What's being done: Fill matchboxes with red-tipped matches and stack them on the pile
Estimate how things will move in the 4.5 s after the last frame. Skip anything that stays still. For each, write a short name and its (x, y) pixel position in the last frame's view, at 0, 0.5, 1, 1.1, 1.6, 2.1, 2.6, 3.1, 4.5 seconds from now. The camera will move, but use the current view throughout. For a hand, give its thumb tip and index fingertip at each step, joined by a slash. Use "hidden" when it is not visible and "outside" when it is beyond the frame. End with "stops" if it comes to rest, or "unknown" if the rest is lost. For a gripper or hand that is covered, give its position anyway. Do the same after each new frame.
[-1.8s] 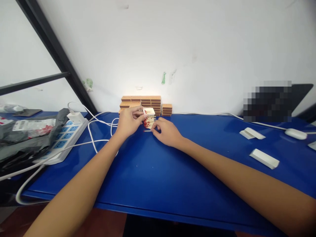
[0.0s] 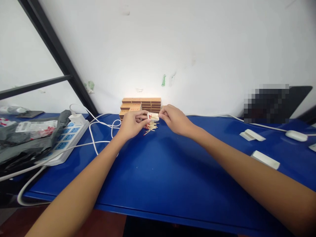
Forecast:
pinch of red-tipped matches: hidden hidden (147, 133) (147, 134) (146, 136) (149, 131) (155, 117) hidden hidden
right hand: (160, 116)/(161, 119) (160, 116)/(160, 119) (152, 131)/(151, 131) (152, 132)/(151, 133) (149, 134)/(149, 136) (151, 130)/(153, 132) (159, 116)/(159, 118) (154, 133)/(154, 133) (157, 131)/(156, 131)

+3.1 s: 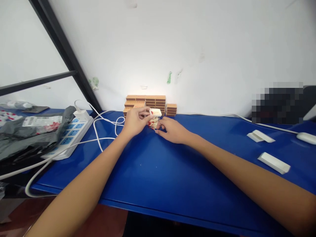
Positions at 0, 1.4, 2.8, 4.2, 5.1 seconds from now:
open white matchbox tray: (156, 113) (156, 113) (161, 118) (154, 112) (154, 112)
left hand: (158, 116)/(152, 111) (154, 116)/(152, 111) (160, 121)/(158, 115) (153, 115)/(151, 110) (152, 115)/(150, 110)
right hand: (157, 131)/(158, 131) (160, 129)/(159, 129) (166, 114)/(166, 116) (160, 127)/(160, 127) (159, 129)/(159, 130)

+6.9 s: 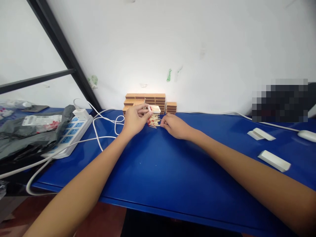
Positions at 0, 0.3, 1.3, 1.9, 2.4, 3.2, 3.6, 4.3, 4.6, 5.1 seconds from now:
open white matchbox tray: (155, 109) (155, 110) (157, 109) (155, 109) (156, 112) (153, 105) (154, 105) (153, 107) (154, 109) (161, 114)
left hand: (153, 113)/(151, 108) (154, 114)/(152, 109) (156, 113)/(154, 108) (154, 113)/(152, 108) (155, 114)/(153, 109) (152, 108)/(149, 102) (152, 109)/(149, 103) (152, 110)/(149, 104) (154, 112)/(152, 106) (160, 116)/(158, 110)
right hand: (162, 124)/(162, 127) (168, 119)/(169, 123) (166, 111)/(164, 112) (156, 128)/(156, 130) (162, 118)/(165, 122) (158, 124)/(157, 123) (158, 127)/(158, 129) (158, 127)/(158, 128) (164, 111)/(163, 112) (164, 111)/(164, 112)

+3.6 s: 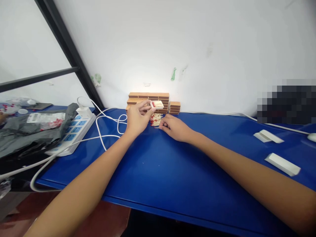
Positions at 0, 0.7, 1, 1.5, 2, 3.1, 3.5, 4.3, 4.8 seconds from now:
open white matchbox tray: (157, 105) (157, 106) (158, 108) (164, 113) (157, 107) stops
left hand: (155, 108)/(153, 102) (155, 110)/(153, 103) (158, 111)/(155, 106) (164, 116)/(161, 109) (156, 110)/(153, 104) stops
right hand: (161, 127)/(161, 129) (161, 126)/(161, 128) (167, 110)/(167, 112) (168, 110)/(167, 112) (163, 118)/(164, 119) (161, 126)/(162, 127) (161, 126)/(160, 127) (161, 126)/(162, 127) (162, 128)/(162, 130)

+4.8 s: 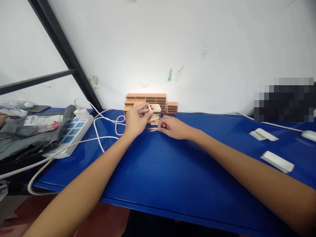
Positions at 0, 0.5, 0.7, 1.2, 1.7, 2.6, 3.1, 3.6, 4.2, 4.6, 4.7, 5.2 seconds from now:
open white matchbox tray: (155, 108) (155, 108) (155, 108) (155, 109) (162, 114) (163, 116) (163, 117) (163, 117) (161, 114) (156, 109) stops
pinch of red-tipped matches: (154, 130) (153, 131) (154, 131) (165, 118) (162, 112) hidden hidden hidden hidden hidden hidden hidden
left hand: (153, 111)/(150, 105) (153, 112)/(151, 105) (153, 112)/(150, 105) (155, 112)/(151, 107) (161, 117)/(158, 111) (162, 119)/(159, 113) (162, 119)/(159, 113) (163, 119)/(160, 113) (161, 117)/(157, 111) (156, 112)/(153, 107) stops
right hand: (160, 129)/(160, 130) (158, 129)/(158, 130) (158, 129)/(159, 131) (165, 118)/(170, 120) (166, 112)/(167, 115) (167, 113)/(170, 118) (166, 112)/(168, 115) (165, 114)/(169, 117) (165, 109)/(168, 112) (161, 113)/(163, 115) (158, 120)/(160, 122) (156, 130)/(156, 131)

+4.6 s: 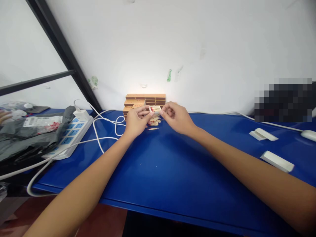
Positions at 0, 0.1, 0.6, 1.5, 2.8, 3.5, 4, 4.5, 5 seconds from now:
open white matchbox tray: (156, 110) (155, 109) (156, 111) (155, 112) (155, 110) (156, 111) (156, 112) (162, 117) (157, 112)
pinch of red-tipped matches: hidden hidden hidden hidden hidden (157, 130) (161, 121) (163, 115) hidden
left hand: (156, 113)/(152, 108) (155, 112)/(151, 107) (155, 114)/(152, 108) (155, 115)/(152, 110) (154, 113)/(152, 108) (155, 114)/(153, 109) (155, 115)/(152, 110) (162, 120)/(159, 113) (157, 115)/(153, 110)
right hand: (160, 114)/(162, 116) (157, 121)/(159, 122) (156, 130)/(156, 131) (163, 124)/(165, 127) (158, 126)/(158, 127) (162, 127)/(162, 130) (166, 121)/(167, 123) (167, 115)/(168, 117) (162, 123)/(163, 123)

